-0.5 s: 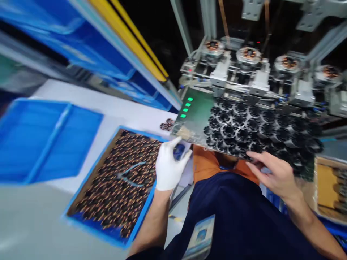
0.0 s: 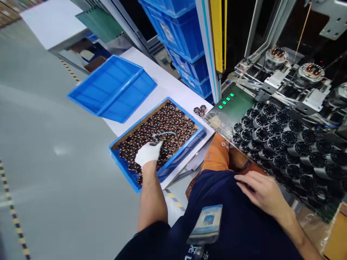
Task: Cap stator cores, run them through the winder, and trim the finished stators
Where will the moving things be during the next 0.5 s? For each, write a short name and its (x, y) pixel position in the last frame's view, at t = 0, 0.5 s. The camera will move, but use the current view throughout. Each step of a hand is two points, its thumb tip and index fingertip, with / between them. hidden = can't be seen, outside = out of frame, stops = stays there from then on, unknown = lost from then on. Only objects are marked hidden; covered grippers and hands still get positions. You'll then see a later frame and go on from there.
blue-handled cutting pliers: (160, 139) (171, 133)
left hand: (162, 141)/(156, 147) (173, 146)/(164, 147)
right hand: (240, 183)/(235, 179) (234, 191)/(230, 181)

